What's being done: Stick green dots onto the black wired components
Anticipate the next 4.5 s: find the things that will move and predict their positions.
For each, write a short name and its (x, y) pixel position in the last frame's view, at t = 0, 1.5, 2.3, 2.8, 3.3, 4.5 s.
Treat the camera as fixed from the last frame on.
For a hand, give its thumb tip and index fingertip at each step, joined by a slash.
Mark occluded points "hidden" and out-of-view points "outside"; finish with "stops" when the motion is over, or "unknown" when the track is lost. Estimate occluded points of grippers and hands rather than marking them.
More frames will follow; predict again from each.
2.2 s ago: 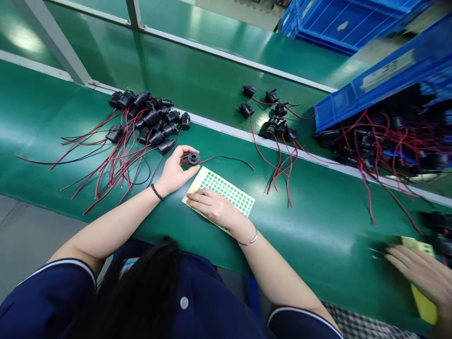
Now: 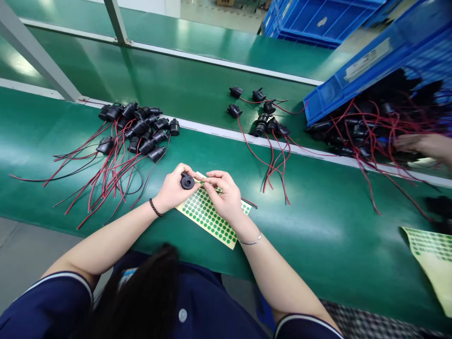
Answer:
black wired component: (187, 181) (191, 183) (195, 188) (196, 190) (196, 195) (193, 189)
green dot sticker: (201, 182) (201, 185) (200, 191) hidden hidden (198, 192)
left hand: (200, 185)/(191, 177) (196, 188)/(201, 183) (194, 193)/(200, 189) (198, 190)/(203, 190) (200, 191)/(204, 192) (196, 192)/(201, 189)
right hand: (206, 183)/(201, 181) (206, 187)/(208, 192) (200, 192)/(204, 194) (204, 194)/(204, 196) (205, 196)/(206, 200) (202, 194)/(201, 192)

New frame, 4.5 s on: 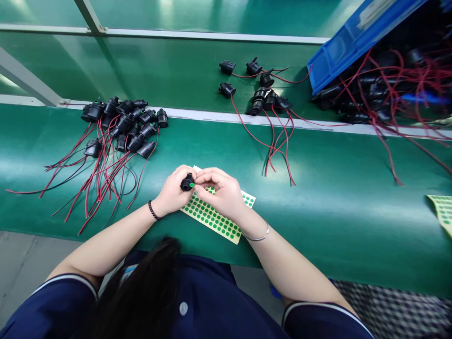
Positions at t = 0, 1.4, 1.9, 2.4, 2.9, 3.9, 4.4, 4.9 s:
black wired component: (187, 183) (187, 182) (186, 178) (180, 174) hidden hidden hidden hidden
black wired component: (227, 89) (227, 89) (227, 89) (227, 89) (227, 89) (190, 102) (149, 143) (142, 153)
green dot sticker: (191, 186) (192, 184) (191, 178) (184, 173) hidden hidden hidden hidden
left hand: (191, 186)/(195, 182) (196, 184)/(195, 181) (195, 182)/(192, 177) (196, 181)/(189, 173) unknown
right hand: (196, 187)/(195, 185) (197, 182)/(194, 186) (197, 182)/(193, 178) (191, 187)/(182, 174) (248, 154)/(255, 137) (198, 98)/(198, 101) (186, 155)/(182, 149) (193, 178)/(190, 179)

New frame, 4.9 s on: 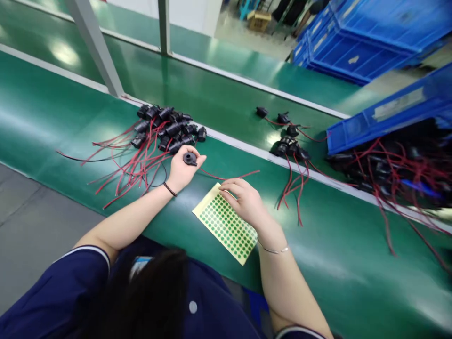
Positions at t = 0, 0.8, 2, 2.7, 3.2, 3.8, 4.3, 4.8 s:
sheet of green dot stickers: (228, 222) (217, 226) (218, 229) stops
black wired component: (190, 158) (208, 182) (210, 184) (212, 185) stops
left hand: (205, 159)/(196, 158) (214, 183)/(212, 182) (215, 192)/(214, 182) (215, 190)/(214, 180) (212, 192)/(215, 183) (212, 192)/(215, 184) (211, 193)/(216, 186) (217, 196)/(215, 184)
right hand: (221, 193)/(217, 193) (215, 208)/(217, 191) (229, 196)/(229, 197) (224, 189)/(224, 190) (220, 191)/(223, 192) (221, 192)/(222, 193) (218, 193)/(221, 190) (223, 192)/(220, 189)

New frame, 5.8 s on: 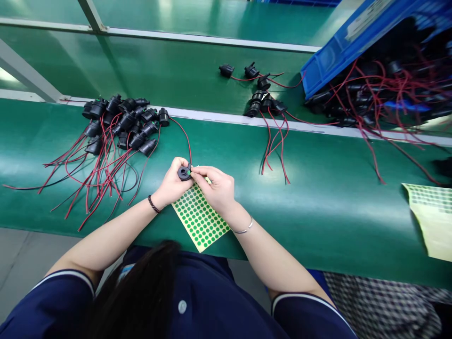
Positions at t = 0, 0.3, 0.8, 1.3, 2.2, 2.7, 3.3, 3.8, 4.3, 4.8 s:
black wired component: (184, 172) (184, 172) (184, 171) (185, 174) (186, 176) (184, 172) (59, 118) (97, 129) hidden hidden
black wired component: (252, 107) (252, 107) (252, 107) (252, 107) (252, 107) (252, 107) (252, 107) (252, 107) (253, 106) (180, 146)
left hand: (193, 180)/(187, 169) (194, 179)/(187, 168) (190, 178)/(185, 167) (187, 177)/(186, 169) (187, 176)/(188, 171) (188, 176)/(186, 166) (71, 128)/(55, 112) (107, 132)/(97, 124) (148, 148)/(146, 130) (181, 153)/(183, 132)
right hand: (193, 173)/(187, 174) (194, 173)/(188, 172) (192, 174)/(189, 174) (191, 178)/(190, 177) (190, 179)/(191, 179) (191, 176)/(191, 178) (200, 169)/(199, 172) (232, 131)/(231, 135) (245, 109)/(252, 108) (189, 146)/(176, 139)

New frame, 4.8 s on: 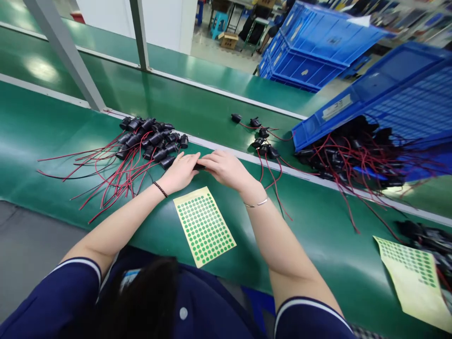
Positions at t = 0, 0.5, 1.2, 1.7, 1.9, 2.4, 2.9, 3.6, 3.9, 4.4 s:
sheet of green dot stickers: (203, 225) (204, 227) (210, 221) stops
black wired component: (198, 166) (196, 183) (197, 188) (197, 187) (197, 187) (201, 187) stops
left hand: (196, 171)/(201, 155) (195, 188)/(196, 183) (196, 195)/(196, 189) (196, 195)/(195, 189) (197, 194)/(195, 186) (201, 192)/(200, 185) (195, 192)/(201, 187) (194, 192)/(202, 188) (195, 193)/(201, 188) (200, 194)/(200, 188)
right hand: (205, 167)/(196, 160) (203, 203)/(198, 191) (205, 196)/(203, 194) (206, 194)/(203, 197) (207, 194)/(206, 196) (210, 189)/(209, 190) (205, 192)/(207, 194) (204, 194)/(207, 191) (203, 194)/(206, 190) (206, 191)/(205, 189)

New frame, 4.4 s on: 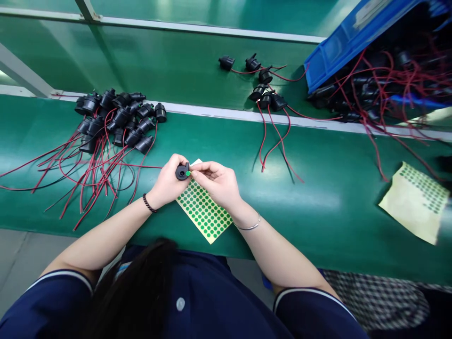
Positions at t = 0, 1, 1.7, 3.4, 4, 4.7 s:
black wired component: (182, 171) (183, 174) (182, 171) hidden (105, 114) hidden
black wired component: (266, 101) (266, 101) (266, 101) (266, 101) (268, 101) (177, 130)
right hand: (190, 173)/(190, 170) (193, 172)/(189, 173) (191, 174)/(186, 175) (202, 163)/(201, 162) (263, 112)/(262, 111) (194, 127)/(195, 125)

